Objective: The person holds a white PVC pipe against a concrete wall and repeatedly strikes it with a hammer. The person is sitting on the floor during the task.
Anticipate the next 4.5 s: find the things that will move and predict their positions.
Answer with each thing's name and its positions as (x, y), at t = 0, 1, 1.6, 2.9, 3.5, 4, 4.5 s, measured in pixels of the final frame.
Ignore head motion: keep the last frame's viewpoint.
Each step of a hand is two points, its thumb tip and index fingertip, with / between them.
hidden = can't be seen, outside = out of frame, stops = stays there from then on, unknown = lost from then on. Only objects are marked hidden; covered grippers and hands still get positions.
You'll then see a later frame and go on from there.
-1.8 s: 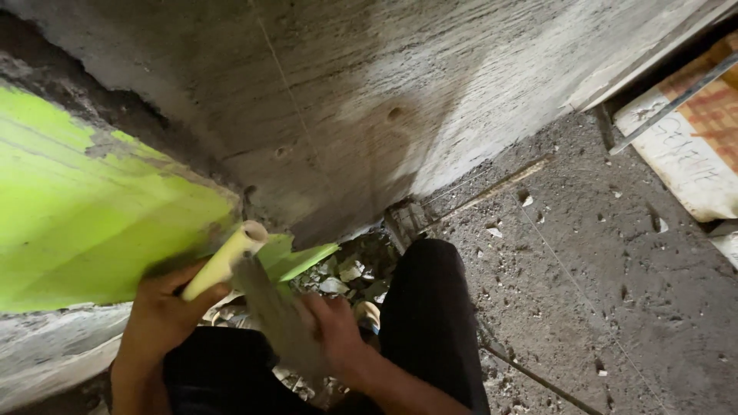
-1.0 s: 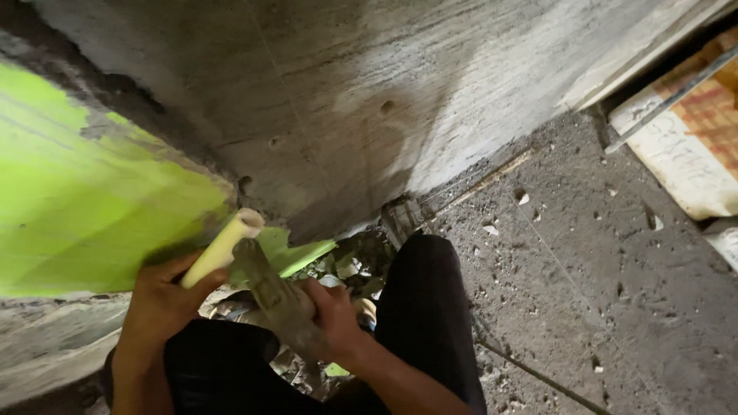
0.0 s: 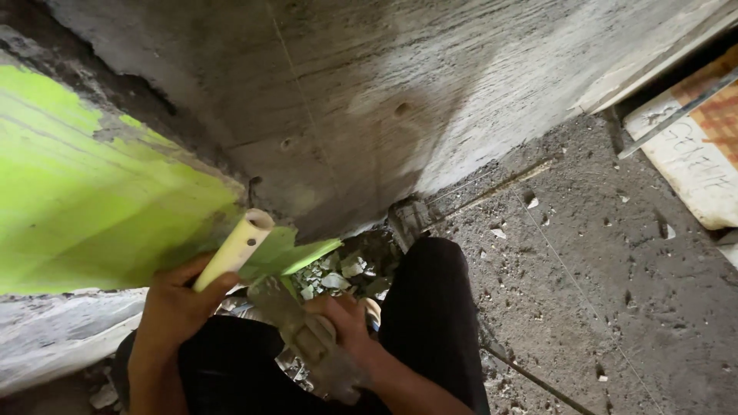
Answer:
white PVC pipe: (233, 252) (240, 264) (233, 262) (237, 261) (237, 264) (243, 263) (247, 261)
claw hammer: (307, 339) (301, 298) (314, 347) (308, 374) (315, 348) (312, 355) (305, 358)
left hand: (230, 284)/(223, 261) (243, 293)/(229, 265) (233, 292)/(226, 267) (235, 292)/(228, 262) (238, 297)/(227, 264) (244, 294)/(234, 267) (248, 291)/(239, 265)
right hand: (296, 331)/(299, 316) (299, 314)/(305, 299) (304, 338)/(310, 312) (305, 363)/(308, 337) (306, 340)/(314, 313) (305, 344)/(311, 317) (303, 353)/(309, 323)

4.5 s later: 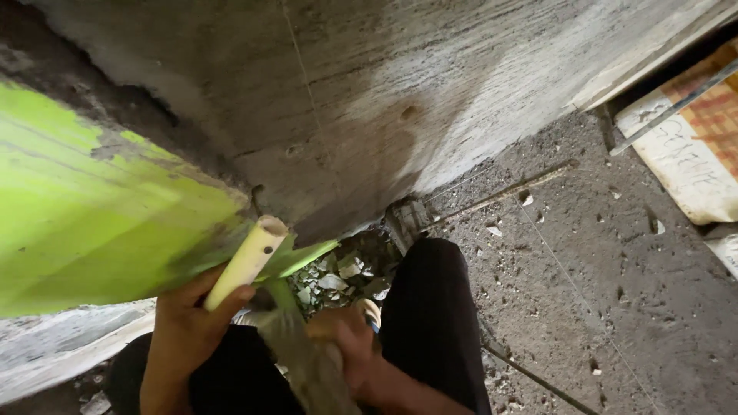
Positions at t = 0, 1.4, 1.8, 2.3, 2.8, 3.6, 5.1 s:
white PVC pipe: (244, 265) (294, 242) (290, 240) (292, 238) (282, 239) (252, 253) (318, 293)
claw hammer: (307, 363) (363, 259) (370, 237) (392, 259) (357, 237) (333, 274) (380, 251)
left hand: (247, 296)/(236, 270) (311, 280)/(294, 266) (308, 272)/(290, 261) (310, 270)/(296, 258) (298, 269)/(273, 251) (266, 281)/(268, 281) (325, 323)/(304, 319)
right hand: (305, 358)/(310, 327) (350, 285)/(339, 302) (362, 277)/(340, 290) (366, 287)/(342, 288) (361, 269)/(332, 277) (318, 296)/(317, 293) (370, 289)/(359, 289)

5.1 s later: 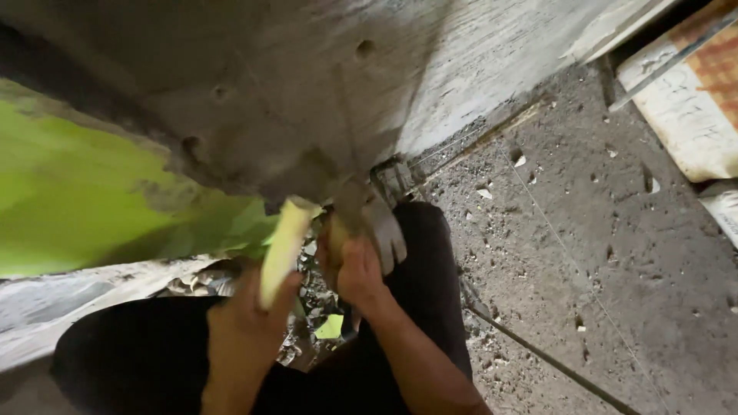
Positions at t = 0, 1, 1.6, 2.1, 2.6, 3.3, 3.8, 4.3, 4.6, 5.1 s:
white PVC pipe: (284, 254) (226, 224) (235, 231) (224, 225) (215, 208) (215, 214) (217, 204) (221, 205) (209, 207) (212, 206)
claw hammer: (357, 212) (350, 219) (315, 261) (336, 292) (299, 226) (301, 320) (271, 246) (321, 240) (266, 231) (306, 209)
left hand: (291, 284)/(270, 281) (240, 249)/(240, 257) (243, 260)/(235, 244) (232, 255)/(235, 259) (232, 233)/(222, 229) (227, 231)/(238, 229) (237, 219)/(239, 239) (235, 222)/(241, 230) (219, 232)/(232, 239) (231, 227)/(213, 225)
right hand: (347, 251)/(336, 251) (345, 245)/(317, 247) (315, 286)/(295, 261) (306, 285)/(302, 277) (289, 249)/(281, 235) (291, 304)/(285, 277) (273, 259)/(276, 251) (311, 262)/(286, 237) (257, 249)/(252, 220) (309, 233)/(293, 254)

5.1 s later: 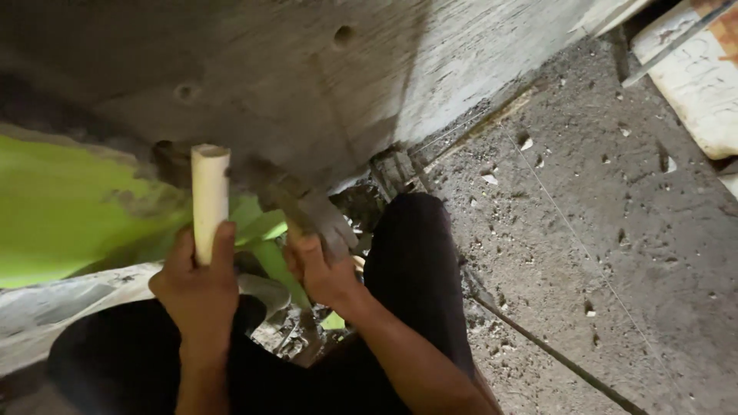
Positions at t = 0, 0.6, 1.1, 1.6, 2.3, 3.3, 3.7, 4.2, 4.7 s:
white PVC pipe: (210, 207) (230, 210) (223, 216) (210, 248) (220, 217) (199, 210) (243, 231) (189, 210) (213, 206)
claw hammer: (304, 210) (303, 225) (305, 227) (313, 211) (287, 232) (320, 202) (331, 192) (335, 187) (348, 188)
left hand: (228, 228)/(211, 226) (244, 235)/(239, 243) (232, 238)/(238, 253) (225, 253)/(233, 276) (226, 244)/(235, 240) (207, 227)/(226, 224) (232, 249)/(256, 245) (176, 221)/(224, 218) (214, 229)/(221, 242)
right hand: (306, 234)/(292, 255) (308, 250)/(289, 255) (292, 259)/(287, 266) (306, 238)/(302, 269) (284, 258)/(259, 241) (323, 230)/(296, 245) (326, 216)/(310, 227) (333, 209)/(305, 227) (349, 208)/(315, 223)

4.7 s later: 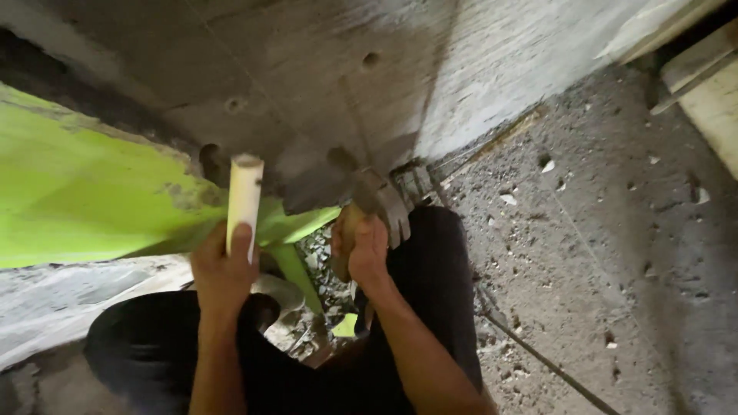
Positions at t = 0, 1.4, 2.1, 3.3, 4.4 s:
white PVC pipe: (243, 210) (256, 259) (248, 256) (247, 207) (242, 217)
claw hammer: (369, 198) (385, 189) (375, 193) (306, 230) (291, 272)
left hand: (243, 230)/(248, 243) (250, 278)/(247, 277) (260, 287)/(243, 262) (261, 228)/(252, 228) (256, 236)/(251, 236)
right hand: (369, 217)/(336, 230) (377, 214)/(352, 217) (376, 216)/(344, 228) (286, 245)/(275, 201) (296, 275)/(295, 258)

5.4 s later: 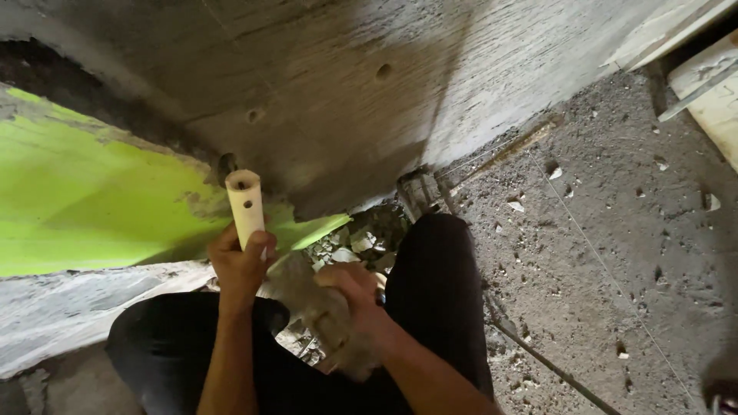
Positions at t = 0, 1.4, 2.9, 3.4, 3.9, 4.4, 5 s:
white PVC pipe: (248, 217) (262, 216) (252, 220) (279, 212) stops
claw hammer: (323, 318) (332, 245) (348, 235) (372, 263) (357, 247) (373, 240) (344, 231)
left hand: (266, 227)/(262, 243) (287, 232)/(265, 227) (273, 231)/(269, 239) (300, 227)/(295, 233) (297, 225)/(291, 241) (300, 232)/(293, 236) (298, 230)/(295, 245)
right hand: (315, 314)/(318, 270) (321, 266)/(298, 234) (337, 250)/(320, 237) (345, 294)/(334, 288) (338, 275)/(328, 267) (357, 259)/(338, 271) (325, 271)/(320, 255)

